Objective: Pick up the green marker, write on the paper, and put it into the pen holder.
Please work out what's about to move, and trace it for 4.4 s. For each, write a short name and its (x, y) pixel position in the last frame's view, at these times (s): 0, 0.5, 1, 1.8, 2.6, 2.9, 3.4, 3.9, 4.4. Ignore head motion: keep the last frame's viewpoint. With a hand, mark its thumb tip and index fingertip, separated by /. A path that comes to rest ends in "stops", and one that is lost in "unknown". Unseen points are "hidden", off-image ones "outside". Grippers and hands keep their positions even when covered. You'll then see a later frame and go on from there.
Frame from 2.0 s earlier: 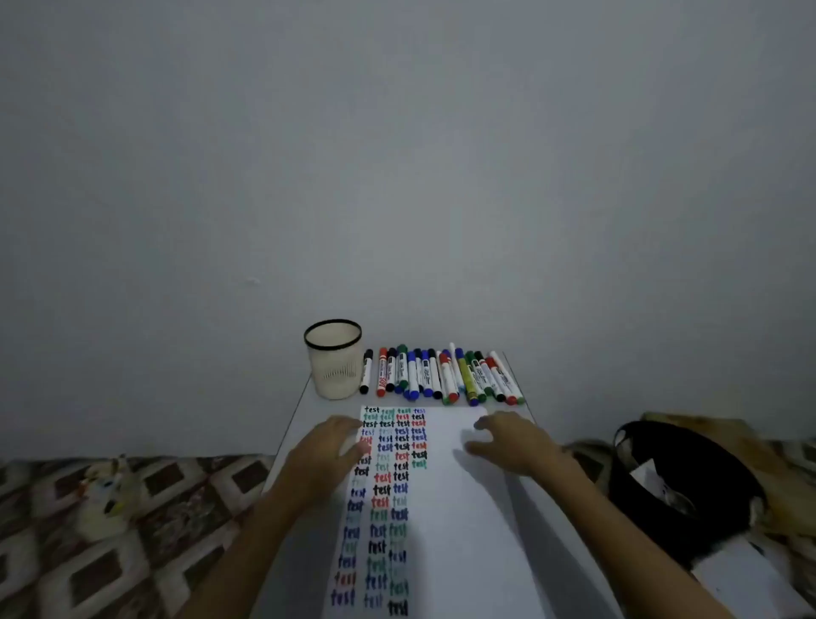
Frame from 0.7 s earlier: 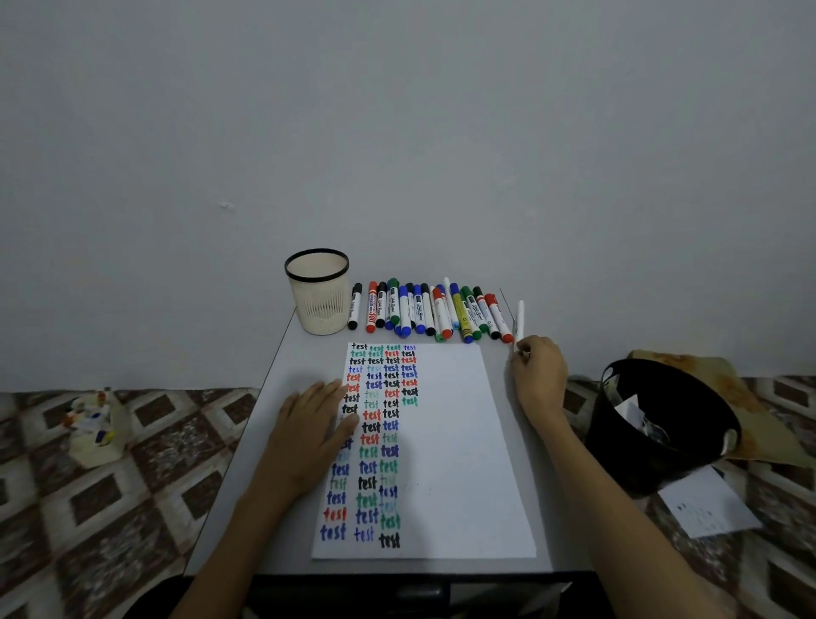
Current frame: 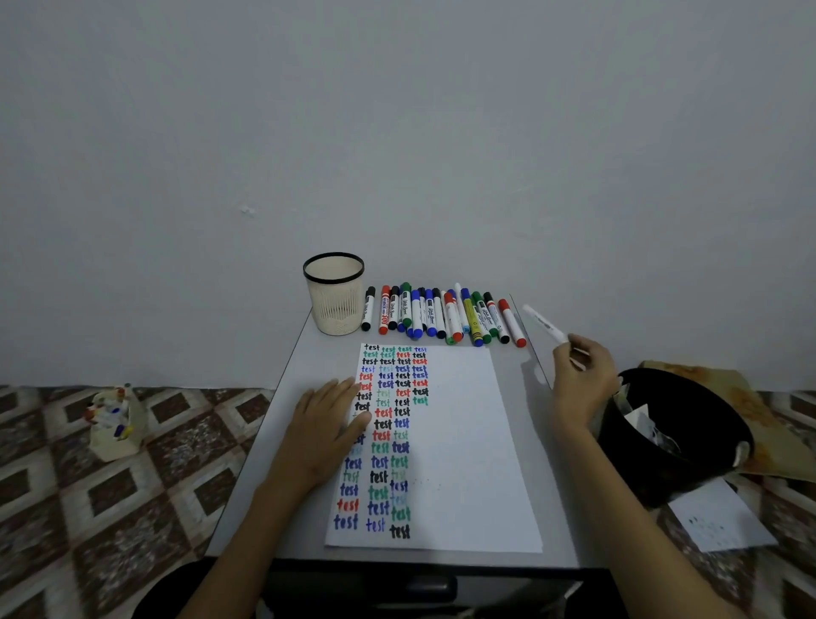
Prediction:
slim white marker with green end: (556, 333) (454, 365) stops
white marker cap: hidden (418, 381) (412, 394) (354, 410) stops
left hand: (367, 413)/(357, 378) (435, 383)/(439, 361) (432, 388)/(439, 379) (369, 413)/(368, 385) (365, 415)/(367, 384) (365, 416)/(367, 385) (364, 417)/(367, 384) (365, 416)/(368, 384) (368, 418)/(357, 391)
right hand: (567, 347)/(567, 337) (500, 344)/(491, 334) (441, 369)/(433, 368) (415, 383)/(434, 381) (421, 386)/(435, 382) (418, 390)/(432, 387) (421, 389)/(431, 383) (424, 388)/(434, 383) (427, 386)/(438, 381)

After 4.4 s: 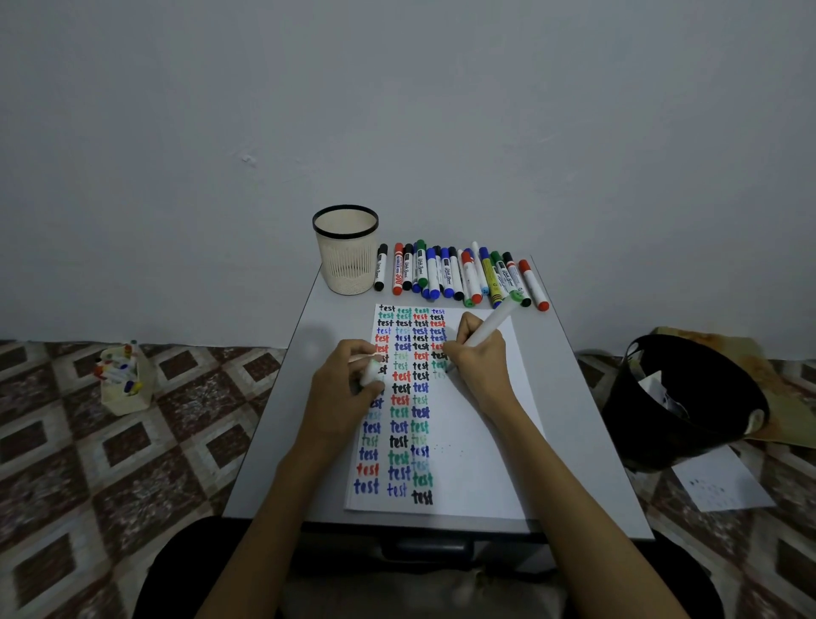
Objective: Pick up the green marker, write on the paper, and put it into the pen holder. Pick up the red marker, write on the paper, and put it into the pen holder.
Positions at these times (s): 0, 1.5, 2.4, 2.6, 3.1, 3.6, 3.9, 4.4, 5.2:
slim white marker with green end: (483, 333) (439, 362) (408, 353) (406, 244) (352, 181) (326, 221) stops
red marker with white barrel: (534, 285) (534, 285) (534, 285) (534, 285) (534, 285) (534, 285) (533, 284) (550, 273) (420, 356)
red marker cap: hidden hidden hidden hidden hidden hidden hidden (581, 281) (464, 342)
left hand: (384, 382)/(373, 354) (380, 381)/(381, 360) (365, 360)/(352, 330) (380, 362)/(364, 330) (377, 366)/(367, 332) (381, 366)/(368, 334) (382, 366)/(370, 335) (383, 368)/(370, 336) (400, 376)/(404, 372)
right hand: (446, 350)/(460, 345) (423, 364)/(429, 359) (395, 363)/(396, 352) (409, 250)/(417, 208) (363, 202)/(363, 154) (457, 223)/(455, 194) (546, 294)/(554, 291) (568, 273)/(574, 272) (398, 363)/(397, 364)

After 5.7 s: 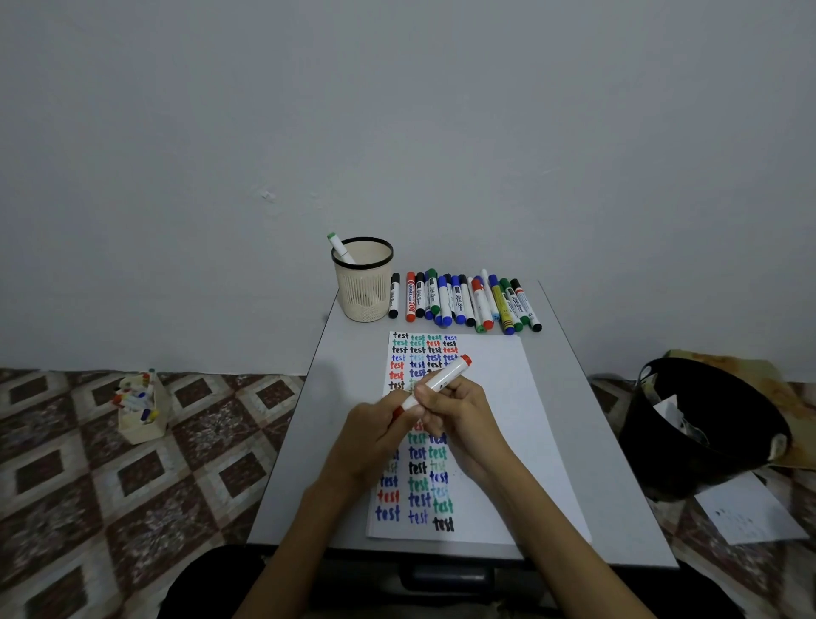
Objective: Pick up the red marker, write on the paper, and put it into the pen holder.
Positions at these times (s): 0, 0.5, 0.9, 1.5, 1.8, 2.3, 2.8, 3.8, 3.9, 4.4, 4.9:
red marker with white barrel: (432, 384) (506, 366) (496, 372) (485, 378) (484, 377) (488, 376) (494, 377) (473, 375) (468, 379) (435, 390) (430, 400)
red marker cap: (399, 411) (382, 399) (397, 407) (397, 407) (397, 405) (397, 405) (397, 405) (392, 392) (394, 392) (389, 392) (393, 399)
left hand: (417, 402)/(418, 407) (393, 388)/(400, 383) (408, 406)/(409, 395) (411, 409)/(407, 396) (411, 409)/(407, 395) (412, 409)/(408, 394) (411, 410)/(408, 395) (399, 400)/(396, 377) (401, 400)/(397, 380) (397, 401)/(395, 381) (398, 407)/(398, 386)
right hand: (415, 389)/(415, 390) (465, 356)/(476, 354) (453, 377)/(476, 378) (452, 389)/(468, 384) (450, 391)/(465, 388) (455, 391)/(470, 387) (458, 387)/(475, 386) (458, 374)/(450, 363) (459, 378)/(456, 371) (437, 395)/(440, 382) (434, 390)/(426, 397)

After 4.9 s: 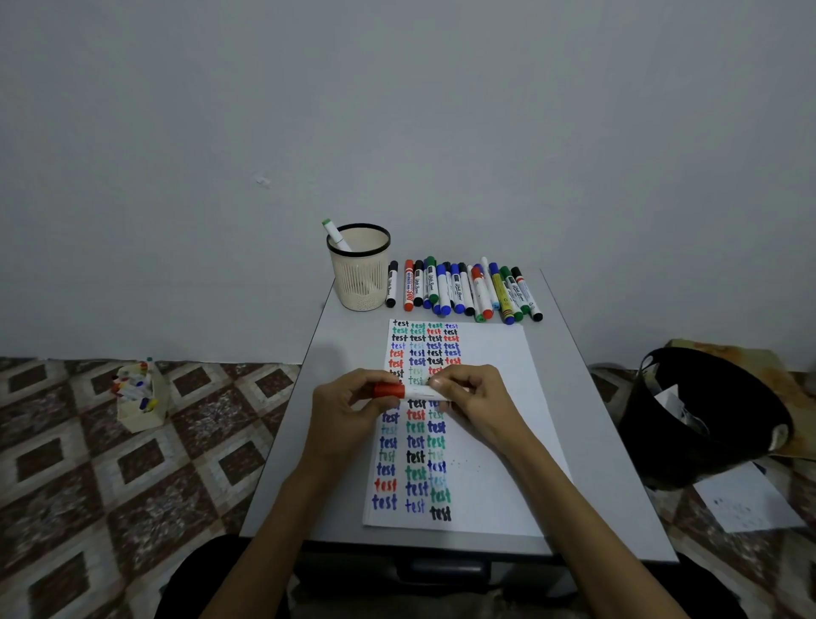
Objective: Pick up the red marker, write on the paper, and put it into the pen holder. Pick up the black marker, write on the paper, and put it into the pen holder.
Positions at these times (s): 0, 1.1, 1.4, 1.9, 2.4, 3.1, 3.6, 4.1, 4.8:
red marker with white barrel: (427, 392) (364, 214) (378, 243) stops
black marker with red band: (527, 294) (527, 294) (527, 294) (524, 293) (487, 331) (440, 374) (506, 365) (509, 372) (497, 371)
red marker cap: (389, 391) (361, 196) hidden hidden hidden hidden hidden hidden hidden
black marker cap: hidden hidden hidden hidden (443, 333) hidden hidden (382, 400) (383, 402)
left hand: (394, 399)/(395, 377) (385, 381)/(383, 352) (387, 384)/(383, 358) (388, 385)/(384, 361) (405, 381)/(387, 346) (412, 392)/(418, 395) (389, 380)/(403, 375) (399, 399)/(399, 364) (401, 403)/(401, 374)
right hand: (431, 381)/(424, 389) (370, 227)/(361, 183) (402, 232)/(390, 211) (537, 310)/(541, 318) (531, 321)/(520, 324) (413, 379)/(413, 391) (468, 356)/(474, 350) (454, 369)/(473, 371) (453, 389)/(472, 385)

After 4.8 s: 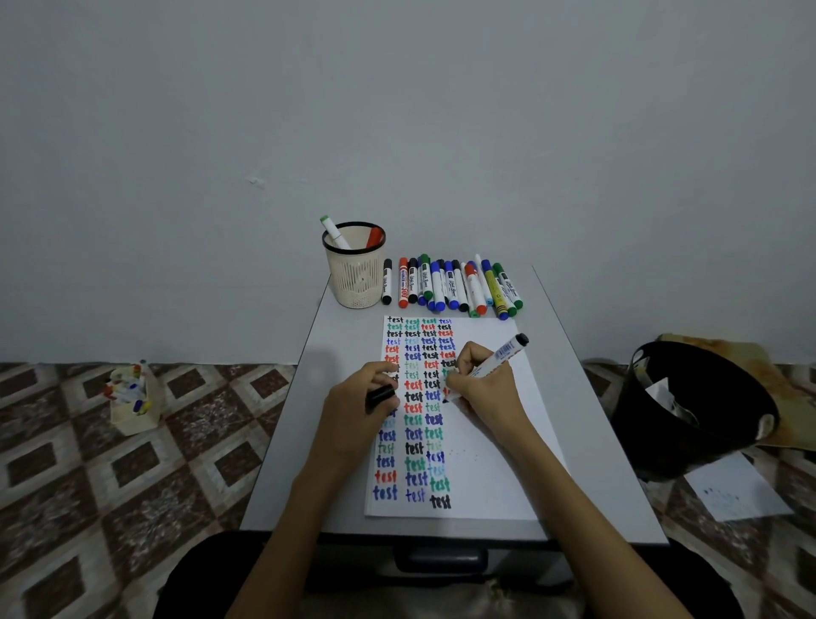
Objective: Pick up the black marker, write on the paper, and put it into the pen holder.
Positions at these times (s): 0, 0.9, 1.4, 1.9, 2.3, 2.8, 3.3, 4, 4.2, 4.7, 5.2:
black marker with red band: (491, 364) (494, 362) (501, 361) (499, 359) (487, 359) (462, 376) (427, 383) (428, 390) (427, 385) (413, 215) (371, 215)
black marker cap: (380, 396) (379, 395) (379, 394) (380, 395) (389, 386) (391, 384) (377, 382) (382, 388) (380, 382) (416, 177) (373, 197)
left hand: (397, 397)/(397, 369) (396, 398)/(397, 372) (397, 398)/(397, 376) (397, 397)/(395, 386) (400, 392)/(399, 377) (397, 394)/(397, 375) (388, 387)/(388, 371) (392, 396)/(393, 377) (391, 387)/(391, 370) (380, 379)/(384, 356) (383, 380)/(384, 358)
right hand: (448, 383)/(467, 378) (454, 382)/(470, 378) (460, 378)/(476, 376) (459, 380)/(471, 376) (461, 358)/(456, 349) (446, 375)/(454, 370) (436, 387)/(437, 377) (436, 380)/(435, 386) (416, 386)/(419, 376) (410, 218)/(422, 174) (381, 220)/(370, 185)

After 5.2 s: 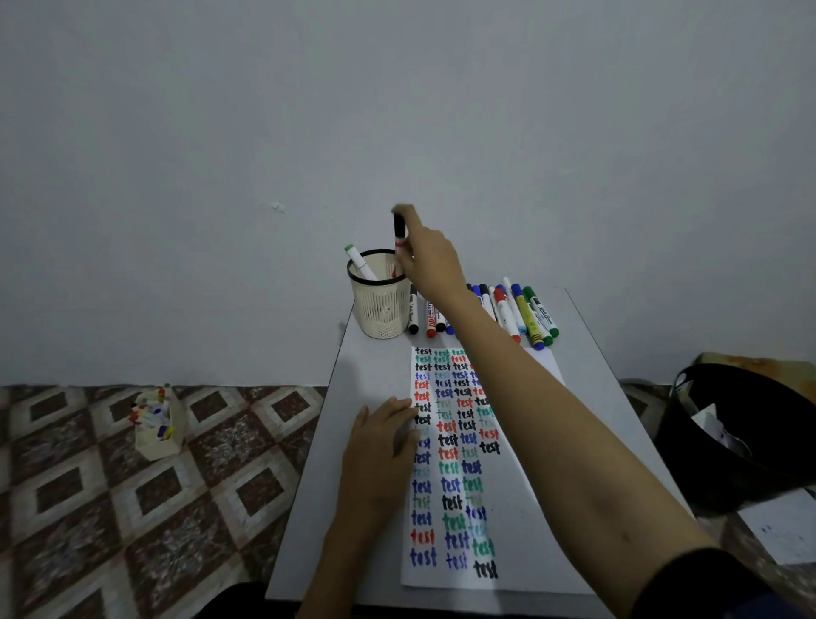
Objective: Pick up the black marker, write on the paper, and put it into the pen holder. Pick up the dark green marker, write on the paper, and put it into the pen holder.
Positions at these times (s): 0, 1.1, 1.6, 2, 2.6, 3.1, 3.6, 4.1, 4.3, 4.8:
black marker with red band: (400, 249) (374, 276) stops
dark green marker with white barrel: (542, 311) (576, 307) (447, 423) (458, 419) (459, 428) (552, 405) (539, 428) (530, 431) (528, 429) (538, 429)
dark green marker cap: hidden (598, 319) (412, 452) (411, 446) (410, 438) (409, 431) (421, 444) stops
left hand: (413, 421)/(414, 396) (414, 422)/(413, 399) (446, 434)/(441, 398) (442, 434)/(450, 424) (447, 439)/(456, 424) (423, 426)/(427, 395) (439, 445)/(446, 427) stops
right hand: (408, 249)/(397, 212) (588, 314)/(592, 306) (468, 385)/(458, 389) (438, 416)/(440, 420) (442, 420)/(442, 424) (510, 392)/(520, 389) (482, 429)/(508, 431) (479, 434)/(501, 437) (481, 436)/(502, 436) (488, 437)/(510, 439)

